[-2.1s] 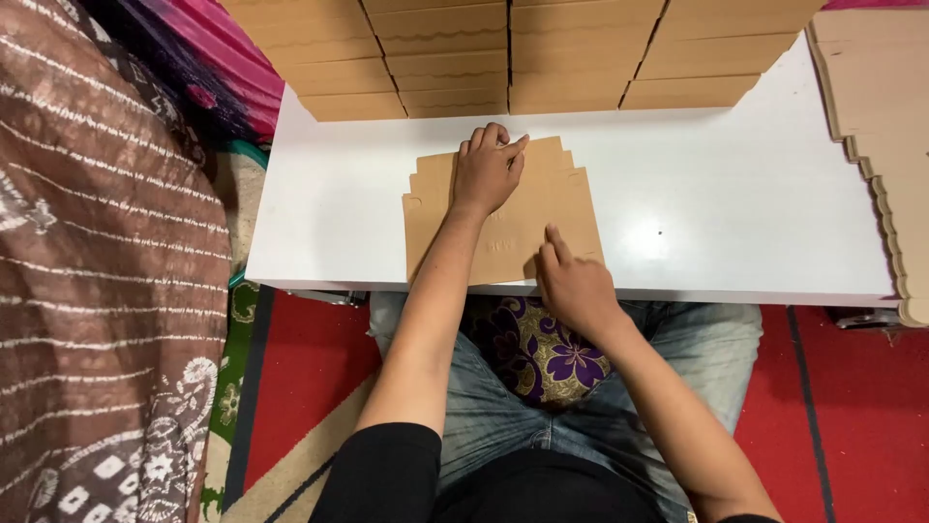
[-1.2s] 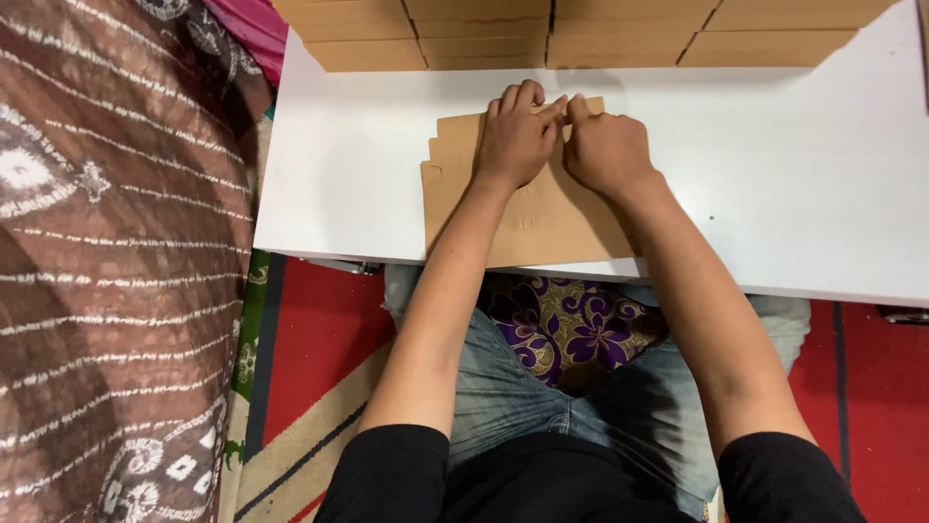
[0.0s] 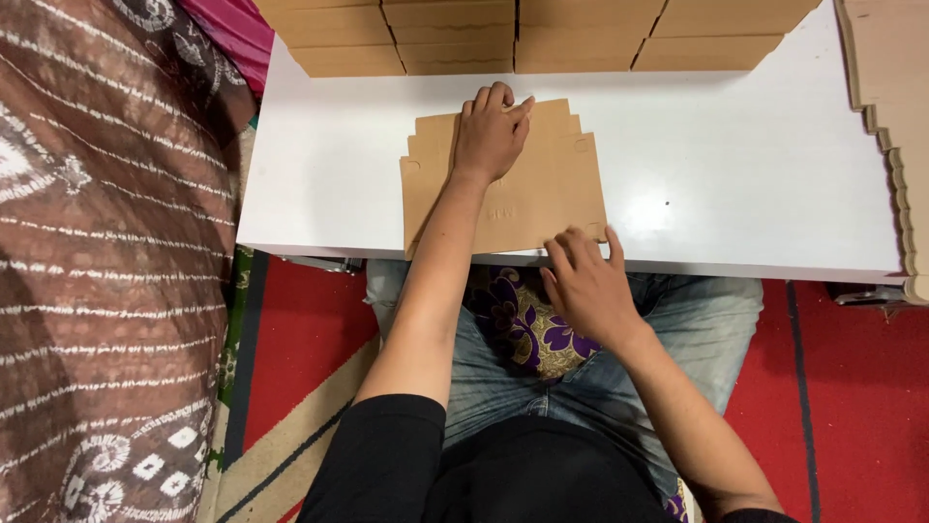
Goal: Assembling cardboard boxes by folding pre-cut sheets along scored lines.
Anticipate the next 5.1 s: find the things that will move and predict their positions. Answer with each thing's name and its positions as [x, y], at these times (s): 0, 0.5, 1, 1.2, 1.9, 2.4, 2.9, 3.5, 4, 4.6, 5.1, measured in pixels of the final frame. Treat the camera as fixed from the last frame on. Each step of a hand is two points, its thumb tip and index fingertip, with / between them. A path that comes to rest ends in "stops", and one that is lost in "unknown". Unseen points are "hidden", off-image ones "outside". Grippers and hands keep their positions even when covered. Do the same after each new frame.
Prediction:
right hand: [544, 270]/[548, 247] [522, 173]/[541, 141] [530, 190]/[542, 170] [548, 247]/[551, 217] [546, 210]/[549, 187] [549, 153]/[544, 129] [565, 264]/[558, 231] [551, 195]/[551, 171] [541, 142]/[539, 109] [566, 243]/[552, 213] [556, 260]/[557, 231]

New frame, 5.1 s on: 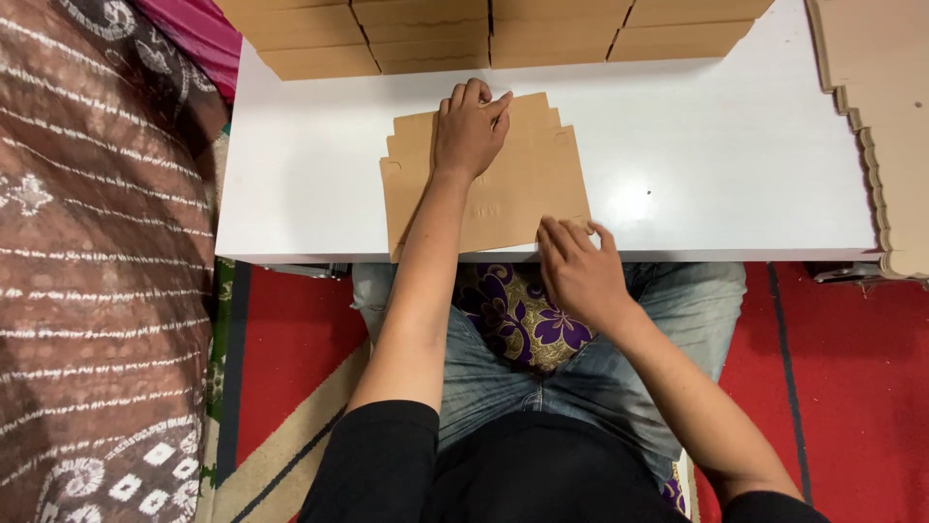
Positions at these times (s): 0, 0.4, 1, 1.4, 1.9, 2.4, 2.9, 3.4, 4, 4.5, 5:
right hand: [541, 256]/[541, 227] [519, 151]/[525, 141] [512, 126]/[510, 92] [519, 198]/[522, 167] [524, 256]/[536, 227] [522, 156]/[521, 125] [510, 135]/[512, 105] [533, 232]/[534, 198] [530, 188]/[532, 171] [508, 130]/[504, 104] [511, 129]/[512, 98]

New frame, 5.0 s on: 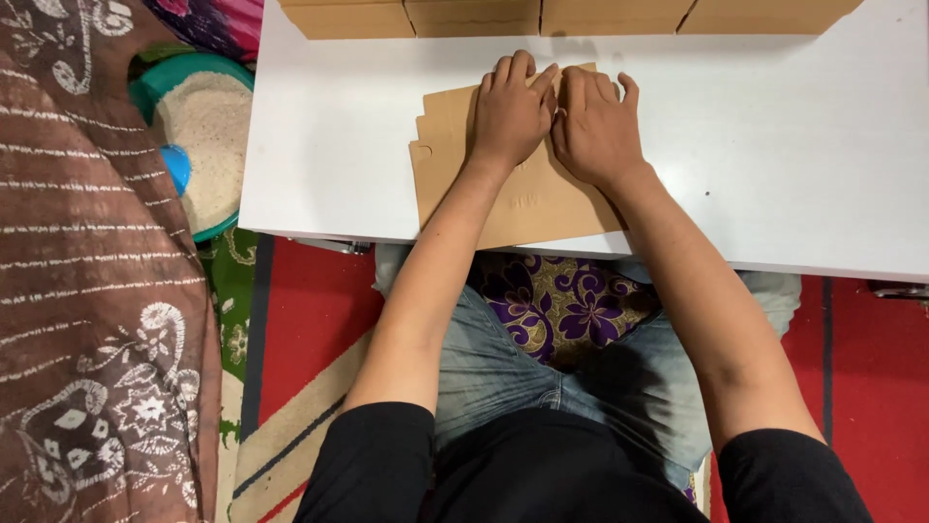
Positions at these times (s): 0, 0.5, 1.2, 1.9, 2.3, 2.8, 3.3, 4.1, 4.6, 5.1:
left hand: [548, 94]/[556, 66] [550, 89]/[541, 52] [547, 90]/[540, 80] stops
right hand: [559, 112]/[565, 75] [570, 153]/[573, 134] [587, 221]/[593, 195] [561, 148]/[558, 106] [566, 134]/[571, 95] [565, 139]/[569, 112] [571, 135]/[574, 121] [584, 236]/[589, 227] [586, 239]/[600, 241] [579, 199]/[586, 178]

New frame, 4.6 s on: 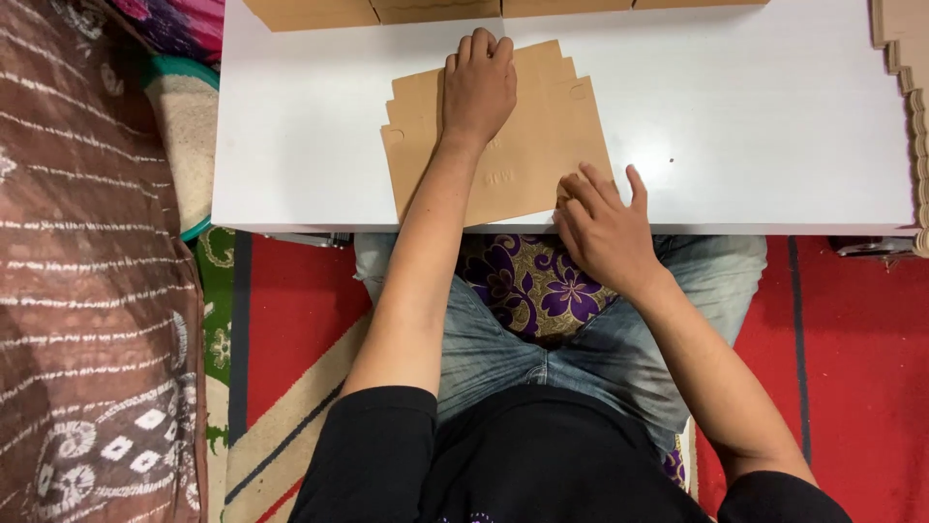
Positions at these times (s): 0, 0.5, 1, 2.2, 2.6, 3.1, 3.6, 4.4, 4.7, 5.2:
left hand: [502, 65]/[503, 62] [505, 63]/[498, 59] [505, 60]/[503, 38] unknown
right hand: [558, 211]/[571, 211] [549, 172]/[554, 152] [530, 133]/[550, 128] [552, 177]/[545, 136] [577, 222]/[556, 176] [558, 188]/[551, 185] [514, 147]/[534, 126] [534, 72]/[545, 78] [546, 91]/[550, 86] [547, 197]/[549, 185]

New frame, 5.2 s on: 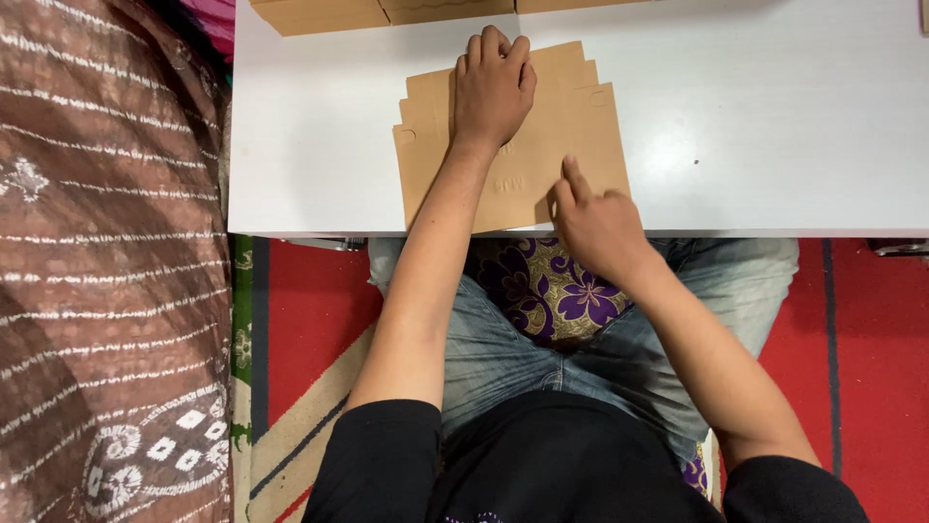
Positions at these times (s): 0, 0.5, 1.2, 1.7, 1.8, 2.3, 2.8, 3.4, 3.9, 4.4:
flat brown die-cut cardboard sheet: [511, 141] [510, 141] [507, 145] [508, 145] [509, 145] [509, 147] [500, 150] [526, 148] [619, 136] [618, 139]
left hand: [521, 65]/[515, 63] [521, 66]/[516, 65] [522, 67]/[516, 67] [548, 81]/[520, 71] [556, 83]/[518, 72] [527, 102]/[497, 77] [442, 119]/[409, 93] [460, 116]/[466, 76] [551, 96]/[555, 54] [568, 143]/[555, 102]
right hand: [563, 208]/[565, 195] [567, 259]/[565, 221] [552, 182]/[572, 90] [557, 149]/[556, 77] [555, 149]/[565, 70] [558, 143]/[561, 83] [555, 141]/[557, 87] [576, 105]/[569, 84] unknown

